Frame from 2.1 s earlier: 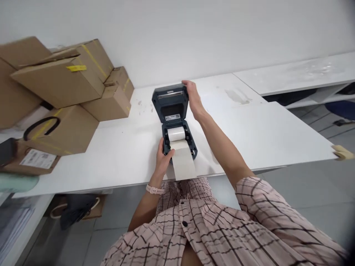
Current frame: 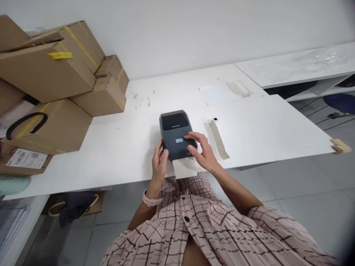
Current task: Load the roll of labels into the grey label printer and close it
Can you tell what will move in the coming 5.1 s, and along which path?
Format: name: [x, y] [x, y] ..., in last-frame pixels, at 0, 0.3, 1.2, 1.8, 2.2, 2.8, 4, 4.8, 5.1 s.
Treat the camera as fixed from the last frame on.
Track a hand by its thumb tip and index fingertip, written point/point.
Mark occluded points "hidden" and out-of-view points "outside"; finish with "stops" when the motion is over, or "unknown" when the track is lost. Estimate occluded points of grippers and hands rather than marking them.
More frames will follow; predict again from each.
grey label printer: [177, 135] [178, 135] [174, 121] [174, 119] stops
large white label roll: [176, 129] [176, 129] [176, 129] [175, 130] [176, 129] [197, 114] stops
small white label roll: [215, 121] [215, 121] [215, 121] [215, 121] [215, 121] hidden [173, 135] stops
left hand: [165, 149]/[161, 140] [162, 150]/[159, 139] [169, 134]/[161, 125] [165, 137]/[167, 136] [164, 137]/[166, 136] [164, 137]/[167, 136] [165, 136]/[167, 133] [169, 135]/[166, 127] [170, 135]/[166, 127]
right hand: [186, 146]/[186, 135] [199, 144]/[194, 133] [182, 84]/[186, 72] [175, 133]/[166, 123] [182, 136]/[166, 119] [200, 120]/[190, 106] [175, 136]/[170, 133] [180, 152]/[174, 149] [180, 153]/[175, 150]

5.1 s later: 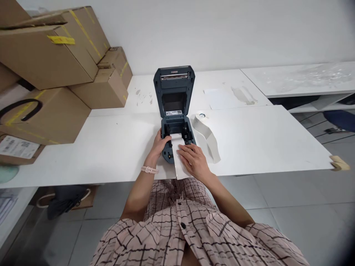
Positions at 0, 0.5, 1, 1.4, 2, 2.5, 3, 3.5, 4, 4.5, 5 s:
grey label printer: [176, 118] [175, 117] [175, 120] [176, 120] [179, 138] [179, 136] [178, 136] [180, 137] [181, 134] [176, 121] [177, 121]
left hand: [171, 137]/[167, 128] [172, 136]/[167, 128] [175, 139]/[166, 130] [179, 161]/[163, 144] [173, 144]/[161, 135] [174, 153]/[166, 143] [186, 168]/[181, 173] [156, 154]/[158, 155] [155, 132]/[160, 121] [174, 136]/[163, 122] [166, 139]/[163, 123]
right hand: [180, 156]/[175, 153] [179, 158]/[175, 154] [179, 162]/[176, 155] [196, 61]/[185, 66] [188, 150]/[196, 131] [189, 151]/[196, 133] [189, 150]/[196, 134] [177, 156]/[175, 140] [208, 131]/[204, 115] [186, 99]/[191, 82] [178, 138]/[171, 139]

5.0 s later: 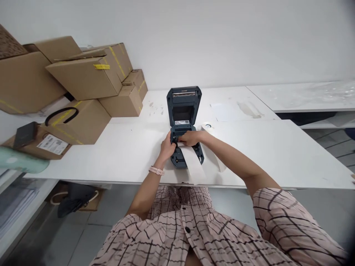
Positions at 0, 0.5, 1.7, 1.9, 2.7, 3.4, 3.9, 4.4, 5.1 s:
grey label printer: [184, 129] [183, 129] [184, 128] [185, 128] [184, 128] [184, 128] [184, 127] [184, 127] [186, 137]
large white label roll: [206, 129] [206, 129] [206, 127] [200, 125] [182, 140] stops
small white label roll: [181, 143] [246, 151] [225, 140] stops
left hand: [174, 145]/[172, 130] [174, 145]/[170, 131] [174, 145]/[170, 131] [174, 145]/[170, 132] [174, 145]/[170, 132] [175, 143]/[171, 131] [176, 142]/[171, 131] [183, 155]/[171, 143] [181, 163]/[166, 149]
right hand: [184, 145]/[179, 145] [247, 159]/[238, 150] [205, 131]/[204, 123] [200, 137]/[195, 124] [183, 149]/[178, 140] [182, 164]/[181, 154] [183, 165]/[182, 154] [194, 151]/[191, 143] [204, 128]/[197, 120]

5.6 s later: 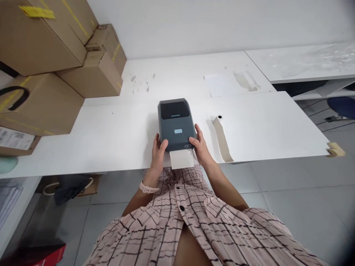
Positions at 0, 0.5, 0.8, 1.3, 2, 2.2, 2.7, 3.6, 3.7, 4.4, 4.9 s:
grey label printer: [177, 125] [177, 124] [177, 125] [176, 126] [177, 125] [178, 118] [173, 108] stops
large white label roll: [174, 121] [174, 121] [174, 121] [174, 121] [174, 121] [174, 121] [174, 121] [186, 113] [198, 108] [200, 105] [200, 105]
small white label roll: [219, 118] [219, 118] [219, 118] [219, 118] [219, 118] [219, 118] [219, 118] [219, 118] [219, 118] [219, 118] [211, 110]
left hand: [165, 137]/[158, 129] [167, 145]/[160, 137] [181, 156]/[177, 165] [158, 149]/[162, 157] [157, 136]/[156, 126] [148, 121]/[154, 111] [163, 125]/[159, 117] [162, 126]/[164, 121] stops
right hand: [189, 135]/[196, 121] [189, 138]/[195, 123] [189, 137]/[194, 124] [175, 142]/[173, 128] [205, 132]/[198, 124] [208, 113]/[198, 102] [182, 63]/[192, 49] [189, 127]/[171, 99] [197, 121]/[182, 94] [215, 108]/[214, 94] [203, 121]/[196, 111]

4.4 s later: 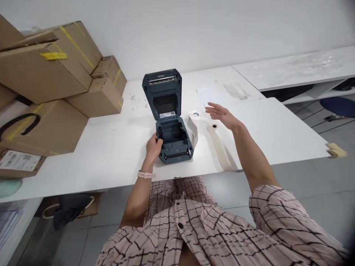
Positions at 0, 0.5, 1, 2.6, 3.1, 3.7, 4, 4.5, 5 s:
grey label printer: [169, 120] [170, 120] [170, 119] [169, 122] [171, 138] [173, 136] stops
small white label roll: [214, 127] [202, 122] [169, 135] stops
left hand: [160, 139]/[162, 134] [161, 140]/[162, 133] [161, 139]/[162, 133] [174, 160]/[160, 147] [153, 146]/[150, 139] [167, 152]/[159, 143] [179, 168]/[178, 178] [163, 165]/[166, 174] [155, 146]/[153, 135]
right hand: [209, 119]/[206, 106] [195, 133]/[189, 124] [172, 139]/[166, 134] [181, 65]/[171, 69] [180, 141]/[176, 126] [181, 146]/[189, 129] [181, 145]/[189, 129] [174, 153]/[168, 138] [193, 141]/[190, 126]

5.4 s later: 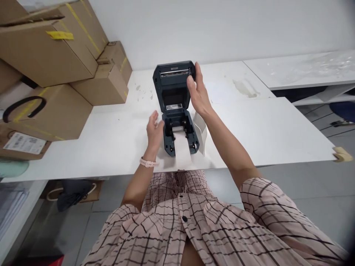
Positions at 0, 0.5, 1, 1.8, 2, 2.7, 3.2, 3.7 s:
large white label roll: [202, 111] [202, 111] [202, 111] [202, 111] [202, 111] [202, 108] [178, 124] [179, 126]
small white label roll: [178, 129] [177, 129] [178, 131] [222, 125] stops
left hand: [165, 117]/[157, 109] [170, 129]/[164, 120] [166, 133]/[164, 120] stops
right hand: [189, 80]/[192, 60] [181, 121]/[178, 122] [182, 135]/[170, 131] [224, 131]/[220, 123] [226, 121]/[222, 110] [200, 115]/[195, 108] [177, 134]/[173, 123] [181, 148]/[177, 141]

